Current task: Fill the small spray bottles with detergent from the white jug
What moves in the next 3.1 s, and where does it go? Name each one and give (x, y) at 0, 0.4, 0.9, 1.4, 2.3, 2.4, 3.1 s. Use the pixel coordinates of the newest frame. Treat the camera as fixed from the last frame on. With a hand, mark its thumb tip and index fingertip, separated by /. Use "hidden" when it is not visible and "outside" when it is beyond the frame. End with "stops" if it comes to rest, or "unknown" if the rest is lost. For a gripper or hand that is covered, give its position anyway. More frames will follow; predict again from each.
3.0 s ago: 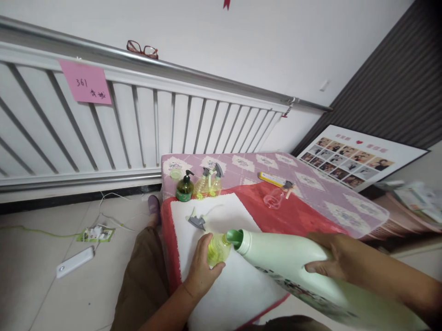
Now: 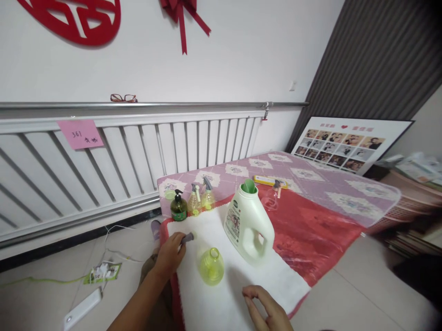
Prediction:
yellow spray bottle: (212, 267) (212, 267) (212, 267) (213, 266) (223, 273) (224, 273) (231, 286)
grey trigger spray head: (186, 239) (197, 232) (234, 211) (247, 216) (242, 246) (243, 248) (253, 261)
left hand: (182, 244)/(187, 237) (184, 235)/(193, 225) (198, 219)/(192, 194) (216, 284)/(202, 250) (221, 293)/(215, 253) (222, 295)/(216, 254) (231, 305)/(221, 263)

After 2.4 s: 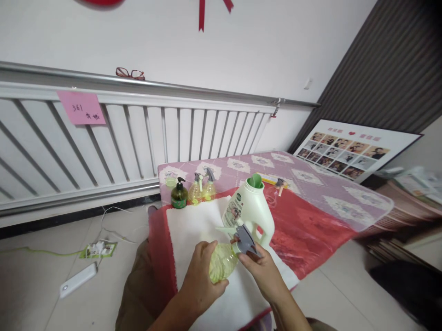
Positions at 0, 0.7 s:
yellow spray bottle: (222, 261) (228, 273)
grey trigger spray head: (245, 240) (254, 253)
left hand: (218, 280)/(216, 243) (226, 290)/(221, 252)

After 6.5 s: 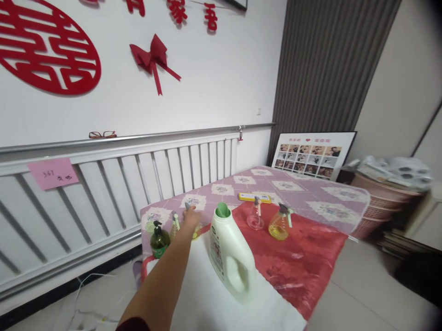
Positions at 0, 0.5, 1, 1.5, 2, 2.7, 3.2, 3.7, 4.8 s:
yellow spray bottle: (195, 228) (201, 226) (195, 261) (201, 320) outside outside outside outside (194, 328)
grey trigger spray head: (188, 207) (189, 204) (182, 229) (201, 283) (221, 287) (223, 295) (219, 286) (219, 282) (215, 227)
left hand: (200, 209)/(195, 207) (197, 213)/(192, 202) (184, 253)/(186, 230) outside/(181, 292) outside/(187, 305) outside/(187, 312) outside/(185, 311) outside/(183, 308) outside/(178, 309)

